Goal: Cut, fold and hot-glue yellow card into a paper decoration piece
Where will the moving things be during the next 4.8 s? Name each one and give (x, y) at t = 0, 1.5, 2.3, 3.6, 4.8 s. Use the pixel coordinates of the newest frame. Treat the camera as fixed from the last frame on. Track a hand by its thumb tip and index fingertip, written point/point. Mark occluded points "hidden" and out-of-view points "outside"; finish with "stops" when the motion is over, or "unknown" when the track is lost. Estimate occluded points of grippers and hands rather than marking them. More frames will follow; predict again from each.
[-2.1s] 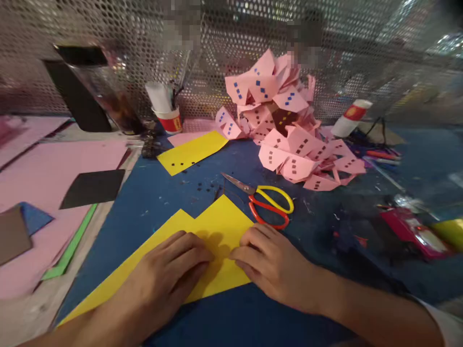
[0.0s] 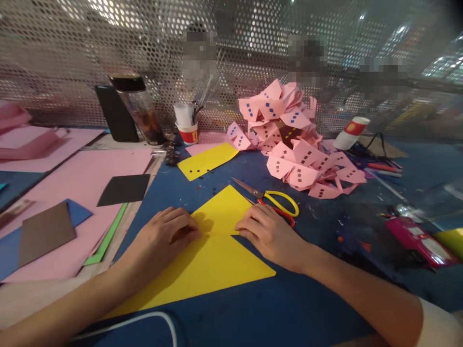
yellow card triangle with folded edge: (225, 215) (221, 215) (218, 214) (215, 213) (214, 214)
left hand: (201, 229)/(195, 233) (183, 227)/(187, 228) (179, 226)/(182, 223) (169, 227)/(165, 229) (164, 228)/(155, 226)

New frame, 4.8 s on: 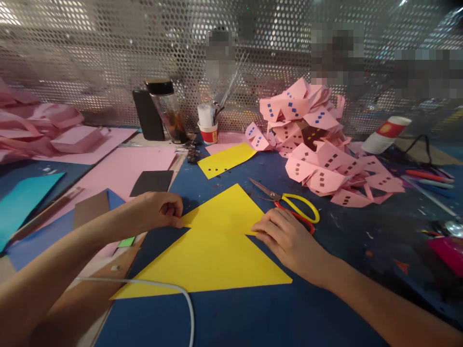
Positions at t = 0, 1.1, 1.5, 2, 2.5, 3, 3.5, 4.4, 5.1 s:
left hand: (185, 221)/(177, 218) (182, 220)/(172, 217) (187, 219)/(171, 217) (190, 217)/(185, 217) (198, 221)/(191, 227) (201, 222)/(191, 227) (201, 222)/(191, 227) (204, 227)/(196, 233) (204, 229)/(202, 233)

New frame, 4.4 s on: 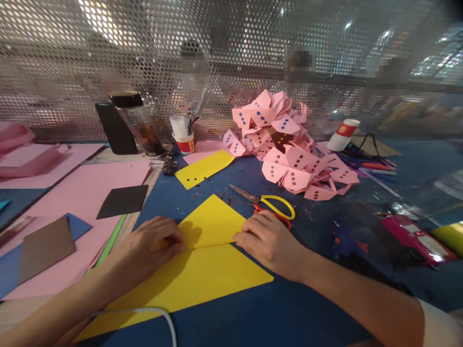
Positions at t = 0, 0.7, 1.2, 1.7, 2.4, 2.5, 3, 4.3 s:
left hand: (184, 241)/(176, 248) (184, 243)/(182, 248) (183, 246)/(187, 241) (185, 244)/(188, 240) (184, 245)/(188, 243) (185, 246)/(187, 244) (184, 247)/(189, 244) (184, 245)/(191, 240)

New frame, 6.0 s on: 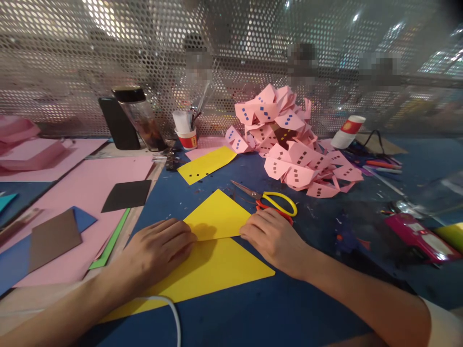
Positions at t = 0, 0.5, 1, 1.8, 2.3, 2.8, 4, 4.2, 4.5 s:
left hand: (190, 241)/(194, 242) (190, 238)/(193, 243) (197, 241)/(202, 243) (199, 242)/(200, 248) (200, 239)/(198, 242) (198, 237)/(193, 243) (177, 242)/(191, 242) unknown
right hand: (249, 232)/(244, 237) (245, 233)/(244, 237) (246, 234)/(246, 239) (239, 239)/(242, 243) (238, 239)/(247, 238) (242, 242)/(252, 241) (252, 240)/(257, 242) (255, 241)/(256, 243) (257, 241)/(257, 243)

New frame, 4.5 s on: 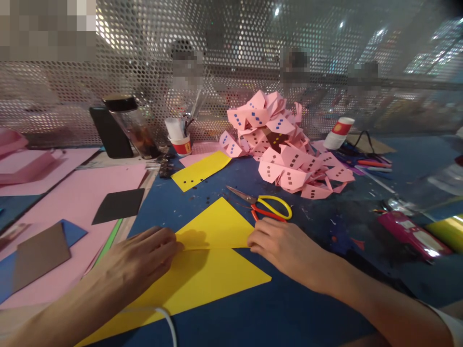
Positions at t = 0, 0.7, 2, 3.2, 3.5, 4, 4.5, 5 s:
yellow card triangle with folded edge: (219, 228) (219, 231) (222, 233) stops
left hand: (170, 251)/(180, 257) (162, 247)/(175, 253) (166, 247)/(167, 255) (183, 255)/(180, 261) (182, 255)/(190, 260) (182, 257)/(188, 263) (187, 254)/(187, 264) (188, 252)/(186, 261)
right hand: (252, 246)/(253, 248) (259, 242)/(257, 250) (260, 244)/(265, 249) (260, 246)/(267, 252) (261, 247)/(268, 253) (241, 258)/(247, 257) (237, 255)/(247, 257) (239, 253)/(246, 251)

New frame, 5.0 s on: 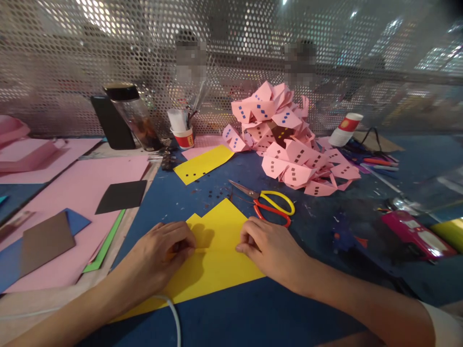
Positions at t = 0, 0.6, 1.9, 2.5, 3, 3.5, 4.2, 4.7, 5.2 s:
left hand: (190, 244)/(187, 253) (190, 246)/(186, 249) (197, 242)/(186, 250) (193, 249)/(206, 248) (207, 271)/(217, 251) (209, 277)/(220, 258) (214, 285)/(225, 260) (211, 280)/(225, 257) (210, 277)/(223, 253)
right hand: (241, 247)/(247, 246) (239, 245)/(247, 244) (238, 245)/(247, 242) (237, 245)/(246, 241) (237, 245)/(246, 241) (237, 245)/(245, 241) (240, 246)/(246, 243) (270, 206)/(266, 197) (264, 209)/(270, 196)

